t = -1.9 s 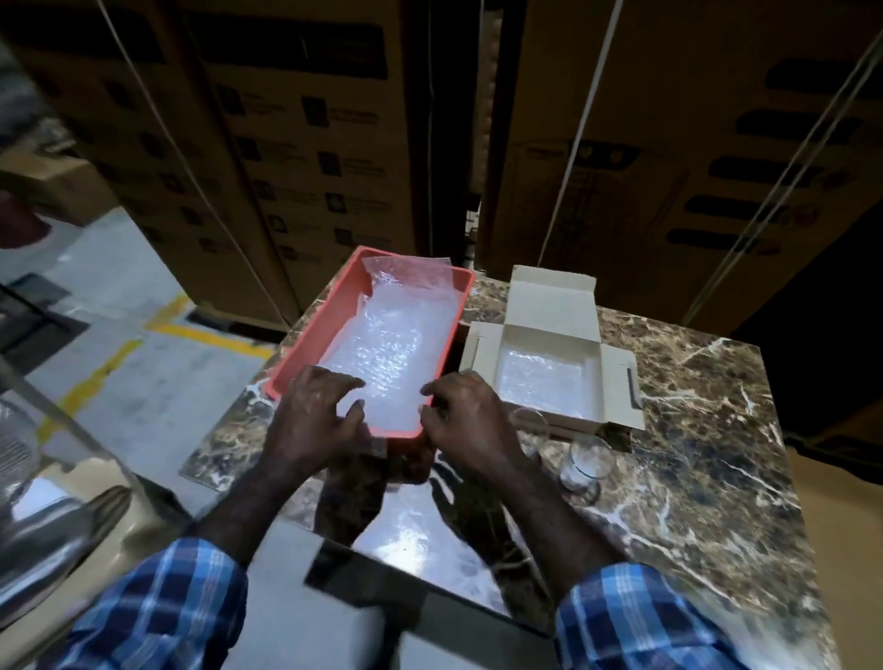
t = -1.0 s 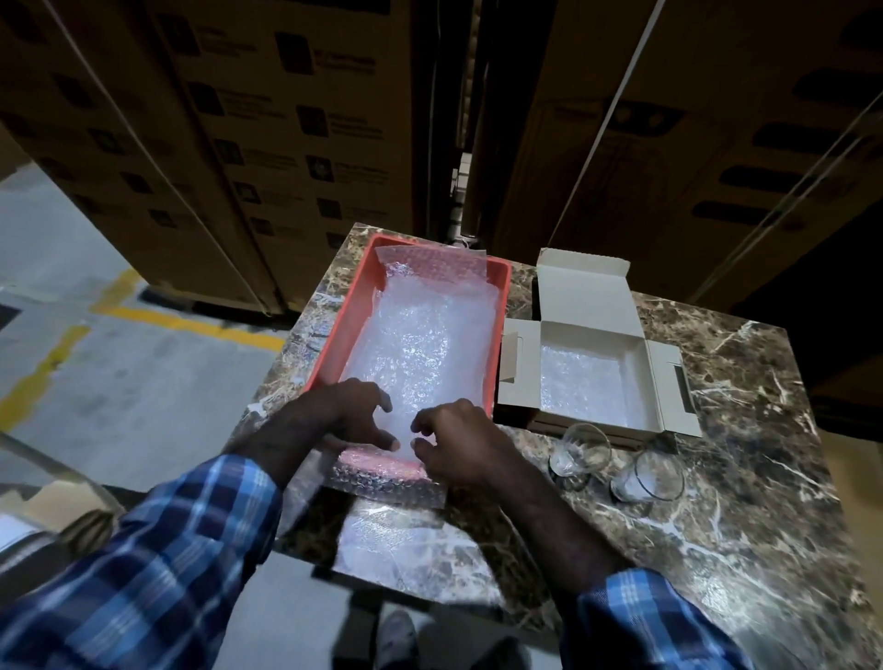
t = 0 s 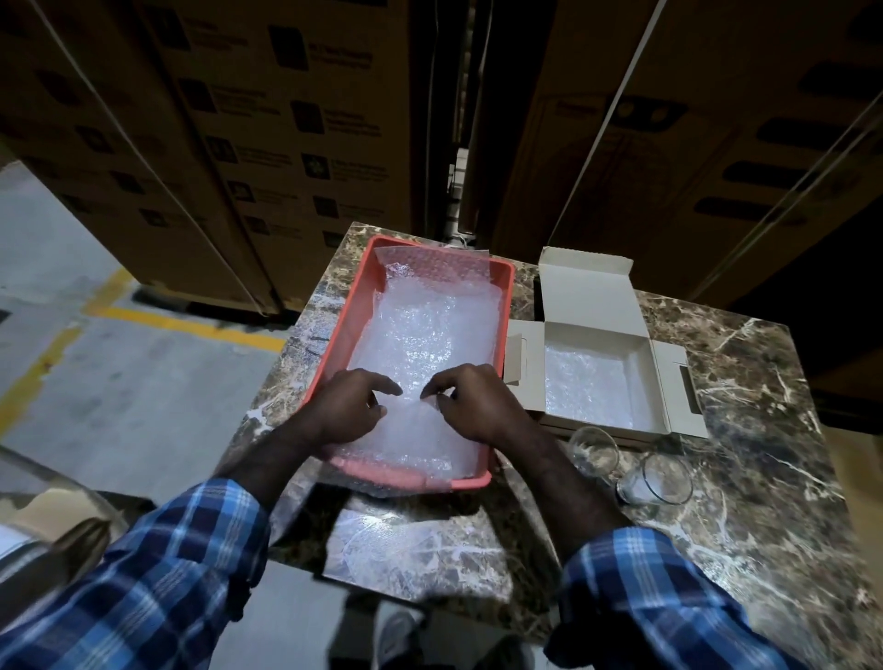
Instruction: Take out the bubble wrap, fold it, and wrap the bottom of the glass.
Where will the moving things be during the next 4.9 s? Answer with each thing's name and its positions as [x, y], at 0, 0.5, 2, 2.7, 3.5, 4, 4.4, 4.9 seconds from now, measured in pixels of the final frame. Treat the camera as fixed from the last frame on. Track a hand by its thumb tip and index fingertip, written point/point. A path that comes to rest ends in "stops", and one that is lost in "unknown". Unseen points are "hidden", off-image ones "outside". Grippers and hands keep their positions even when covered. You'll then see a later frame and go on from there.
clear bubble wrap sheet: [418, 370] [412, 363] [772, 291] outside [800, 610] [773, 602] [739, 604] [732, 595]
left hand: [382, 405]/[399, 390] [341, 378]/[380, 361] [769, 313]/[789, 278] outside [792, 625]/[771, 611] [754, 594]/[755, 615] [725, 598]/[721, 600] [713, 593]/[704, 523]
right hand: [441, 394]/[422, 392] [434, 382]/[441, 395] outside outside [864, 649]/[867, 657] [836, 627]/[824, 623] [792, 619]/[768, 607] [797, 589]/[800, 588]

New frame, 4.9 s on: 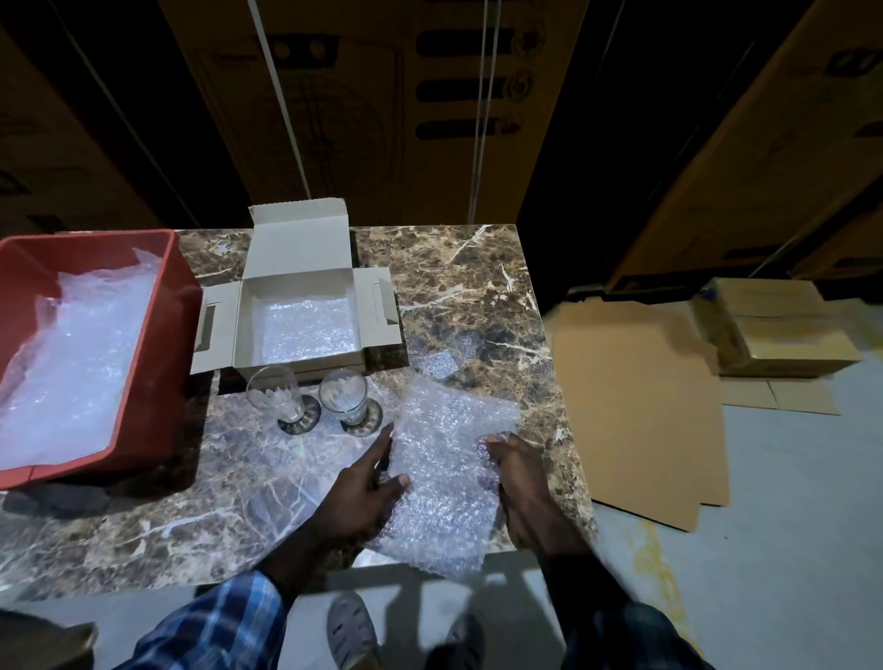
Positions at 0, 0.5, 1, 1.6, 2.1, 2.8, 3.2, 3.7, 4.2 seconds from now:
clear bubble wrap sheet: [444, 472] [450, 465] [457, 451] [458, 454] [458, 441] [458, 450] [449, 451] [432, 449] [395, 470]
left hand: [406, 477]/[397, 419] [413, 478]/[398, 434] [437, 475]/[410, 426] [426, 476]/[410, 426] [438, 486]/[438, 446] [429, 536]/[440, 497] [379, 508]/[401, 474] [386, 490]/[372, 464] [341, 483]/[349, 455]
right hand: [485, 447]/[479, 445] [478, 419]/[473, 425] [488, 405]/[488, 412] [497, 416]/[519, 380] [456, 475]/[470, 443] [460, 517]/[459, 486] [425, 521]/[437, 494] [430, 472]/[432, 454] [439, 411]/[445, 402]

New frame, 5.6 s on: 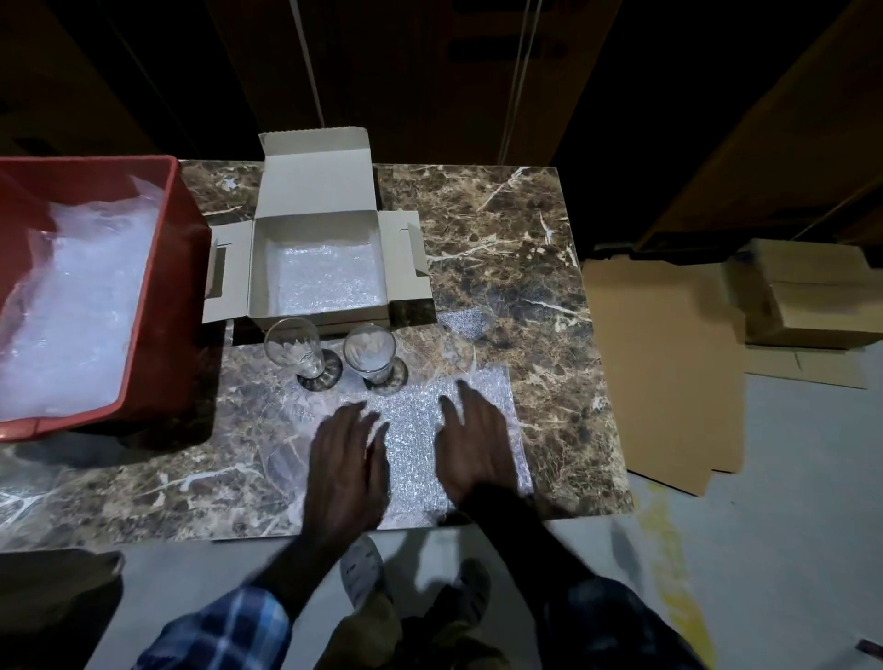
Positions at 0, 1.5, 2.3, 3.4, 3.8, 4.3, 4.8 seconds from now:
clear bubble wrap sheet: [411, 449] [413, 454] [466, 439] [465, 438] [470, 439] [465, 439] [473, 427]
left hand: [374, 441]/[372, 414] [370, 447]/[340, 454] [467, 463]/[460, 426] [469, 474]/[453, 429] [459, 457]/[454, 409] [439, 443]/[446, 400] [426, 444]/[447, 418]
right hand: [448, 429]/[452, 400] [446, 462]/[456, 418] [458, 419]/[461, 434] [472, 435]/[477, 396] [481, 428]/[494, 387] [482, 435]/[492, 399] [441, 505]/[456, 485]

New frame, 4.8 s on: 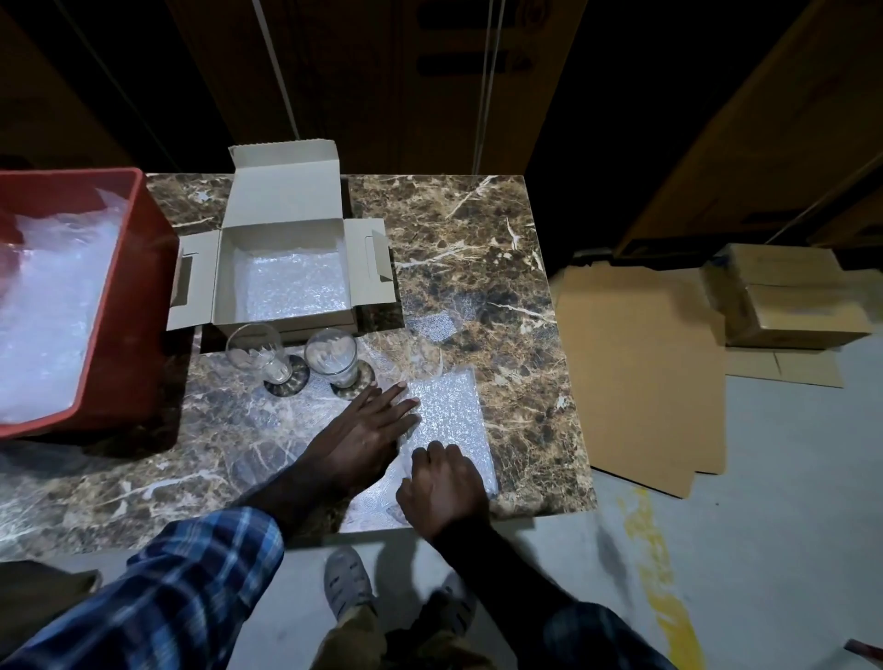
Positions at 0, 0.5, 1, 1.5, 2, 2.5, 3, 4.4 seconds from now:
clear bubble wrap sheet: [439, 428] [412, 436] [407, 451] [409, 446] [403, 445] [397, 444] [399, 444] [409, 436]
left hand: [391, 446]/[413, 421] [369, 470]/[375, 448] [364, 459]/[359, 472] [366, 421]/[356, 434] [363, 423]/[352, 430] [388, 474]/[390, 434] [384, 473]/[374, 425] [377, 433]/[367, 450]
right hand: [406, 507]/[420, 486] [438, 490]/[435, 484] [459, 467]/[460, 475] [458, 438]/[469, 450] [448, 438]/[448, 411] [403, 460]/[407, 420] [414, 466]/[428, 420] [435, 437]/[435, 432]

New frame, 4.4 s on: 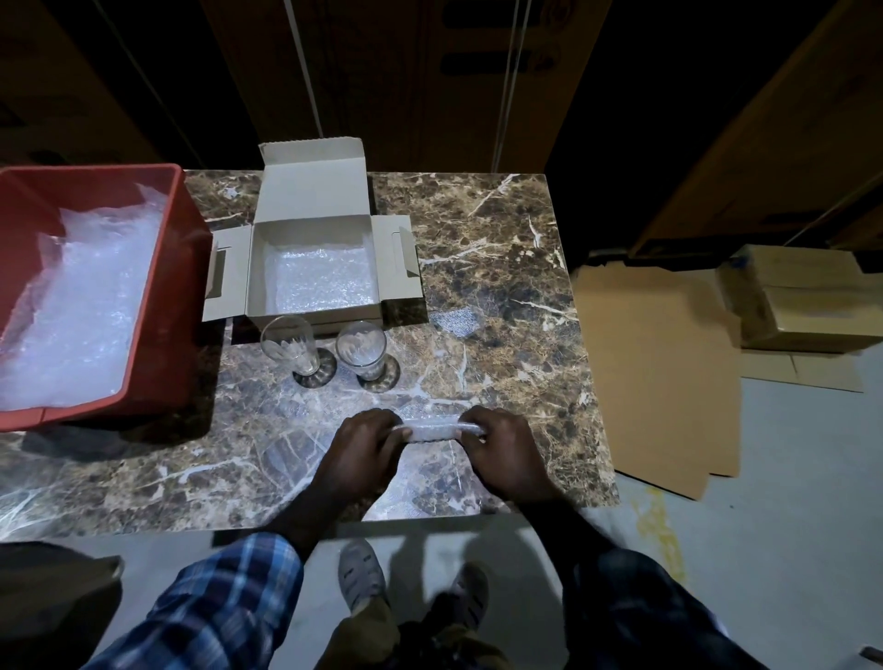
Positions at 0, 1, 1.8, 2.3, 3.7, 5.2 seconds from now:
clear bubble wrap sheet: [435, 428] [430, 426] [434, 427] [434, 426] [394, 413] [398, 425]
left hand: [405, 424]/[394, 441] [386, 421]/[382, 417] [414, 430]/[403, 438] [418, 465]/[421, 430] [374, 416]/[377, 410] [384, 431]/[380, 425]
right hand: [460, 430]/[459, 425] [474, 415]/[488, 404] [465, 430]/[477, 417] [476, 420]/[485, 415] [415, 430]/[407, 424] [411, 427]/[425, 429]

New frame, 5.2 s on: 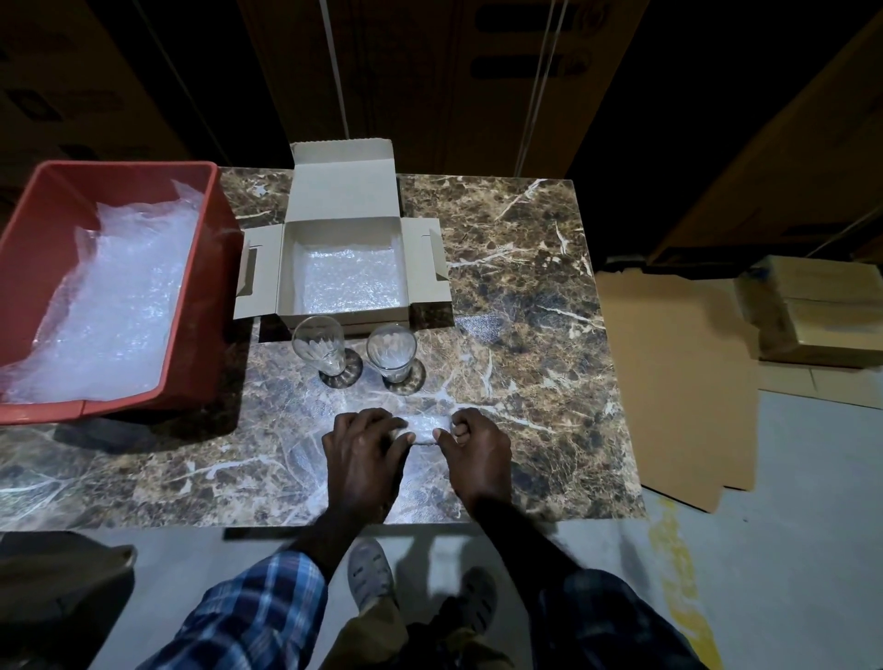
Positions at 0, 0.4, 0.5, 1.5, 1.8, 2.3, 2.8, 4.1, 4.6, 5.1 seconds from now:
clear bubble wrap sheet: [424, 428] [421, 428] [419, 427] [420, 432] [418, 438] [416, 431] [426, 372] hidden [390, 348] [385, 350]
left hand: [411, 434]/[405, 428] [404, 428]/[399, 424] [406, 431]/[403, 413] [410, 438]/[410, 423] [415, 423]/[415, 420] [408, 450]/[405, 424] [399, 394]/[384, 379] [386, 371]/[376, 320] stops
right hand: [437, 431]/[451, 434] [427, 427]/[449, 436] [427, 426]/[446, 429] [427, 439]/[419, 419] [426, 437]/[418, 425] [408, 442]/[416, 429] [430, 379]/[429, 363] [390, 351]/[392, 337] stops

